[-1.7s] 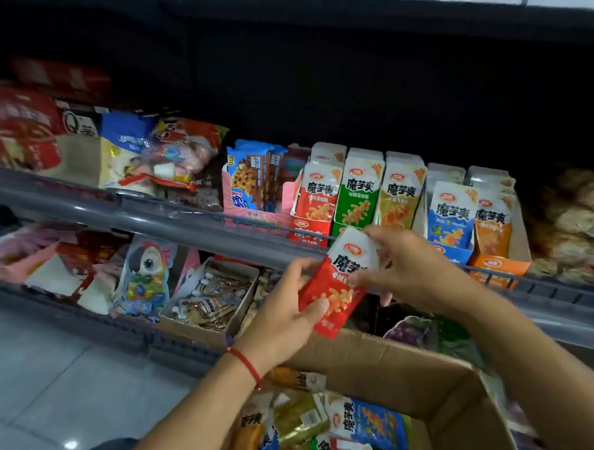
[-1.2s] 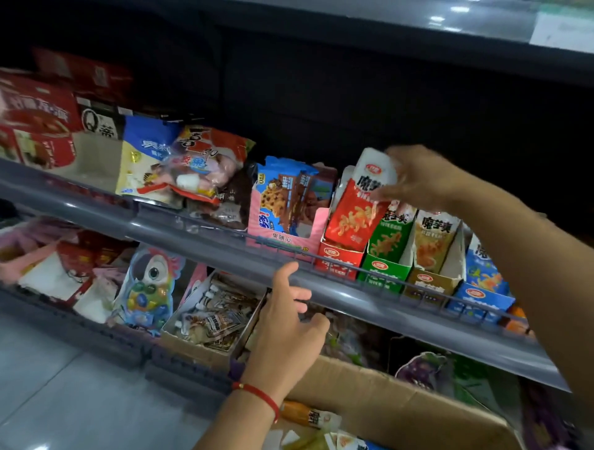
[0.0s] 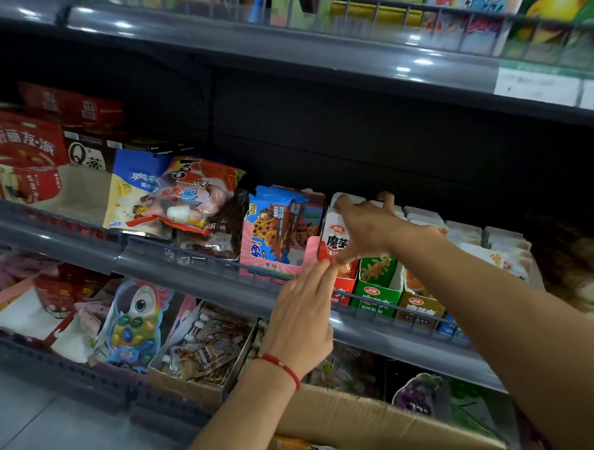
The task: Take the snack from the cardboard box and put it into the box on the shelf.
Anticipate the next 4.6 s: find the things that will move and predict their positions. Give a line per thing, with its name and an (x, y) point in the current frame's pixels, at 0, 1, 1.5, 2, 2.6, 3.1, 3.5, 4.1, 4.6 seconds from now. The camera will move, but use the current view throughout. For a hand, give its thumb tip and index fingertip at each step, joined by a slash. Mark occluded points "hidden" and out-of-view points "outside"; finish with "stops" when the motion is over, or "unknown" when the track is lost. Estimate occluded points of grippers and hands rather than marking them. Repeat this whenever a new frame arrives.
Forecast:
blue konjac snack packet: outside outside outside outside outside outside outside outside (552, 265)
gold konjac snack packet: hidden hidden hidden hidden hidden outside (395, 419) (397, 386) (405, 358)
left hand: (329, 310)/(337, 256) (331, 311)/(339, 260) (329, 311)/(338, 260) outside outside outside outside (409, 410)/(411, 418) (426, 387)/(416, 394)
right hand: (328, 263)/(339, 206) (327, 244)/(340, 182) (332, 243)/(340, 187) outside outside outside outside (458, 438)/(465, 398) (590, 241)/(590, 237)

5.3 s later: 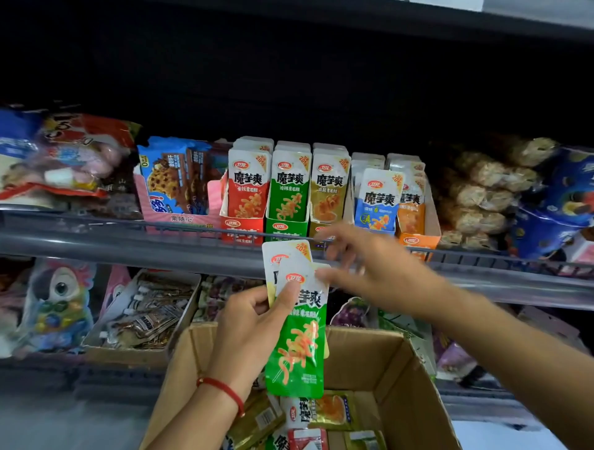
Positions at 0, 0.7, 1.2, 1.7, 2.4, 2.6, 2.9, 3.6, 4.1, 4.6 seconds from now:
green konjac snack packet: (299, 334) (293, 279) (315, 220) (289, 188) (292, 193) stops
gold konjac snack packet: (283, 264) (271, 257) (235, 273) (234, 263) (261, 266) (294, 288) (340, 226) (327, 189) stops
left hand: (302, 280)/(305, 293) (287, 308)/(279, 275) (231, 269)/(241, 270) (222, 260)/(236, 262) (250, 274)/(252, 270) (281, 277)/(275, 244) (338, 192)/(344, 186) (332, 166)/(327, 157) (294, 292)/(309, 285) (280, 412)/(292, 388)
right hand: (316, 273)/(316, 239) (323, 253)/(318, 253) (340, 198)/(341, 196) (294, 159)/(298, 148) (273, 249)/(276, 253) (308, 280)/(315, 286) (390, 265)/(387, 260) (417, 269)/(415, 261) (370, 314)/(364, 310) outside/(295, 416)

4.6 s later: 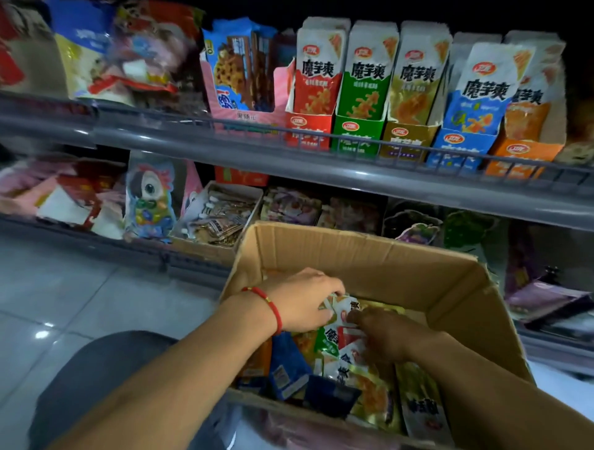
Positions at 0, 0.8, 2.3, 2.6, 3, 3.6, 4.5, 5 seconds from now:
green konjac snack packet: (332, 332) (368, 299) (379, 53) (367, 87) (364, 78) stops
red konjac snack packet: (351, 338) (360, 256) (298, 197) (303, 199) (301, 192) (334, 126) (314, 78) (315, 75)
left hand: (334, 306)/(347, 291) (366, 298)/(372, 280) (291, 186)/(290, 176) (294, 188)/(296, 178) (289, 177)/(292, 172) (265, 164)/(269, 166) (262, 181)/(259, 162) (306, 260)/(313, 238)
right hand: (358, 357)/(345, 318) (395, 260)/(398, 256) (398, 11)/outside (382, 55)/(379, 27) (360, 65)/(360, 48) (350, 48)/(347, 63) (316, 22)/(320, 5) (333, 302)/(320, 281)

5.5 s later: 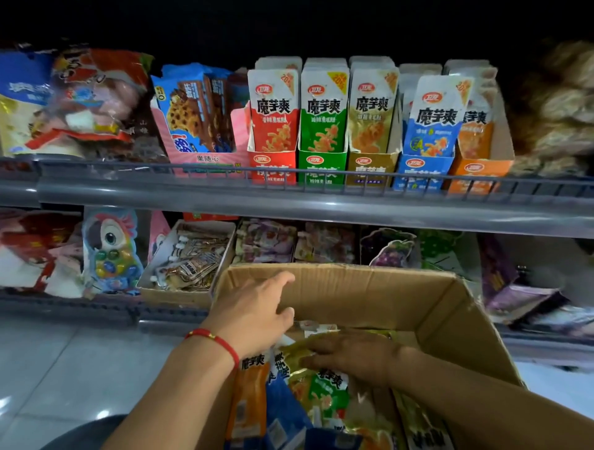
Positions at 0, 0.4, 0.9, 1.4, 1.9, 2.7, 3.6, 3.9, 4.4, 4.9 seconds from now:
green konjac snack packet: (329, 390) (335, 380) (359, 338) (331, 285) (331, 272) (301, 250) (293, 231) (329, 247) (353, 98) (322, 116)
gold konjac snack packet: hidden hidden (425, 329) (417, 259) (364, 273) (414, 109) (374, 118) stops
left hand: (296, 303)/(298, 269) (306, 305)/(307, 274) (333, 324)/(341, 291) (325, 315)/(319, 293) (353, 308)/(334, 269) (283, 250)/(279, 237) (266, 231)/(266, 217) (296, 252)/(306, 231) (262, 258)/(273, 207) (258, 255)/(262, 223)
right hand: (338, 369)/(304, 356) (354, 339)/(334, 331) (393, 320)/(388, 315) (443, 272)/(438, 260) (369, 287)/(388, 306) (446, 63)/(451, 49) (345, 100)/(351, 104) (370, 227)/(364, 241) (396, 66)/(391, 38) (331, 86)/(326, 69)

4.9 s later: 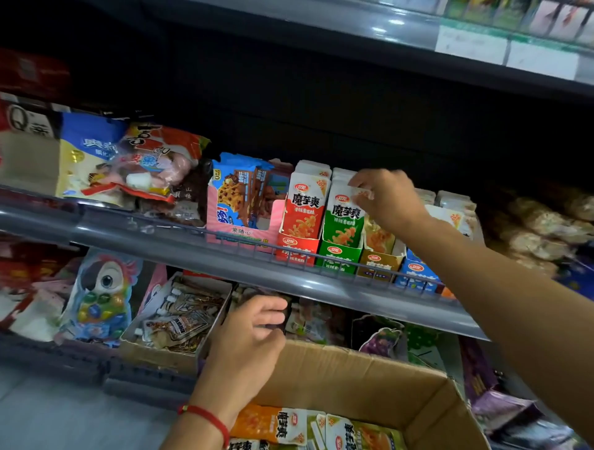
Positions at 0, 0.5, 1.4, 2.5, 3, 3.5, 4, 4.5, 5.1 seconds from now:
blue konjac snack packet: hidden hidden outside (357, 402) (355, 370) (410, 342) (469, 217) (434, 236) (435, 239)
gold konjac snack packet: hidden hidden hidden (356, 359) (338, 408) (341, 366) (344, 368) (348, 357) (363, 325)
left hand: (281, 331)/(291, 302) (307, 389)/(315, 360) outside (325, 381)/(323, 356) (317, 356)/(311, 332) (303, 338)/(304, 321) (314, 336)/(315, 319) (310, 330)/(310, 311) (311, 332)/(310, 314)
right hand: (355, 196)/(352, 182) (355, 285)/(346, 286) outside/(353, 445) (367, 406)/(367, 396) (381, 389)/(382, 352) (441, 378)/(428, 354) (485, 201)/(496, 217) (439, 231)/(450, 206) (404, 330)/(389, 314)

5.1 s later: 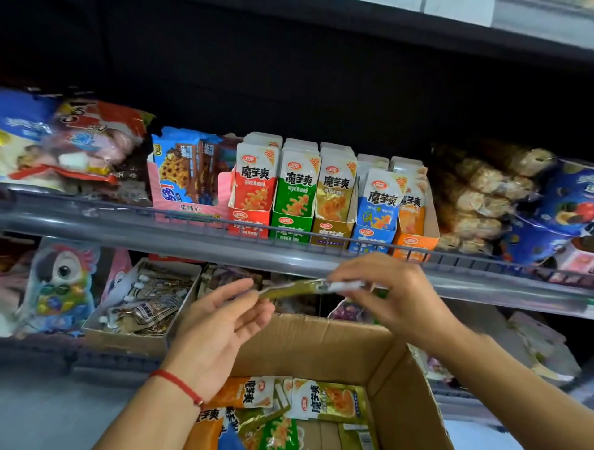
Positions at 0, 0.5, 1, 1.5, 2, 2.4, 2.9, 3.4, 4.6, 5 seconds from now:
gold konjac snack packet: (309, 289) (348, 172) (337, 189) stops
orange konjac snack packet: (241, 392) (241, 392) (241, 392) (241, 392) (241, 392) (241, 392) (258, 402) (281, 385) (432, 199) (416, 209)
gold konjac snack packet: (263, 414) (263, 414) (263, 414) (263, 414) (263, 414) (263, 414) (255, 427) (245, 443) (298, 352) (300, 337)
left hand: (256, 299)/(257, 282) (257, 299)/(256, 283) (253, 297)/(250, 280) (254, 349)/(263, 326) (238, 330)/(244, 310) (256, 357)/(264, 337) (258, 354)/(264, 336) (281, 367)/(278, 322) (310, 353)/(308, 321) (298, 324)/(301, 306)
right hand: (342, 288)/(328, 275) (352, 153)/(362, 150) (338, 173)/(344, 150) (296, 393)/(286, 366) (280, 411)/(272, 399) (295, 379)/(277, 367) (285, 391)/(288, 379) (299, 375)/(302, 340) (441, 180)/(444, 166) (426, 191)/(419, 182)

